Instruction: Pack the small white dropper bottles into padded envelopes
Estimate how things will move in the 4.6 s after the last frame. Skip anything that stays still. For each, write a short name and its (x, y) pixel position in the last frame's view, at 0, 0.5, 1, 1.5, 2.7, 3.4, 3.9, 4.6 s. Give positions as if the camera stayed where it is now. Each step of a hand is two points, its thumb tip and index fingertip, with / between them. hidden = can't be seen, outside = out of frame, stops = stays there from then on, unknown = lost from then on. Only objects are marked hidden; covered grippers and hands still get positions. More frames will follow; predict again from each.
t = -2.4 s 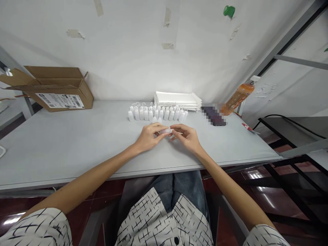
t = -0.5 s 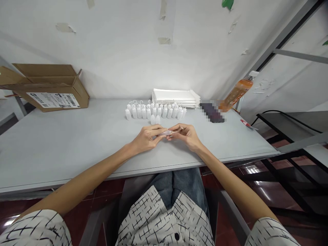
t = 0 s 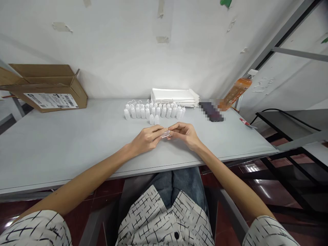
right hand: (170, 134)/(170, 130) (168, 132)/(165, 129) (168, 132)/(167, 131) (175, 123)/(171, 126) (179, 104)/(184, 108) (186, 106)/(185, 107) (186, 108)/(183, 107) (189, 112)/(189, 112)

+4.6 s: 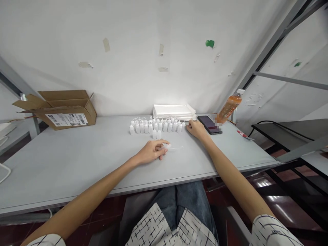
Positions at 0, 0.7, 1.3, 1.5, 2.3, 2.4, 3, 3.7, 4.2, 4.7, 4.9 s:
white needle-tip bottle cap: hidden hidden (187, 126) (194, 121) (171, 141) (171, 141) (171, 140) (169, 141) stops
right hand: (189, 126)/(189, 126) (184, 132)/(185, 131) (188, 126)/(188, 128) (194, 121)/(193, 124) (170, 145)/(166, 141) (170, 145)/(166, 140) (170, 144)/(167, 140) (171, 144)/(167, 140) (170, 143)/(166, 140) (168, 139)/(174, 146) (169, 139)/(169, 141)

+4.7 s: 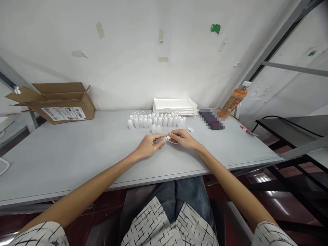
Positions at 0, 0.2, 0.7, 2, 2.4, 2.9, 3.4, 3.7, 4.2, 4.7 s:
right hand: (168, 134)/(173, 142) (169, 134)/(168, 136) (167, 136)/(172, 142) (167, 133)/(173, 141) (167, 134)/(171, 140) (168, 135)/(175, 141) (168, 137)/(172, 142) (168, 137)/(177, 144) (167, 136)/(176, 144) (171, 136)/(175, 139)

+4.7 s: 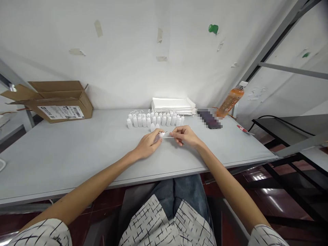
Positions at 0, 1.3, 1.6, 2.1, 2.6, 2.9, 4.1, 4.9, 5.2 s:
small white dropper bottle: (159, 136) (155, 134) (157, 136) (160, 141) (159, 141) (160, 141) (160, 143) (153, 131) (134, 116)
white needle-tip bottle cap: (162, 135) (158, 132) (160, 134) (163, 139) (163, 139) (163, 140) (163, 143) (158, 131) (136, 113)
left hand: (162, 139)/(164, 134) (159, 134)/(160, 133) (161, 136)/(162, 134) (163, 141)/(166, 141) (163, 141)/(166, 141) (164, 141)/(166, 143) (164, 143)/(165, 147) (157, 133)/(158, 129) (139, 116)/(139, 113)
right hand: (169, 135)/(173, 138) (171, 135)/(171, 138) (171, 134)/(171, 137) (168, 137)/(169, 140) (169, 137)/(169, 140) (168, 137)/(169, 141) (166, 140)/(169, 145) (170, 129)/(170, 135) (176, 122)/(176, 132)

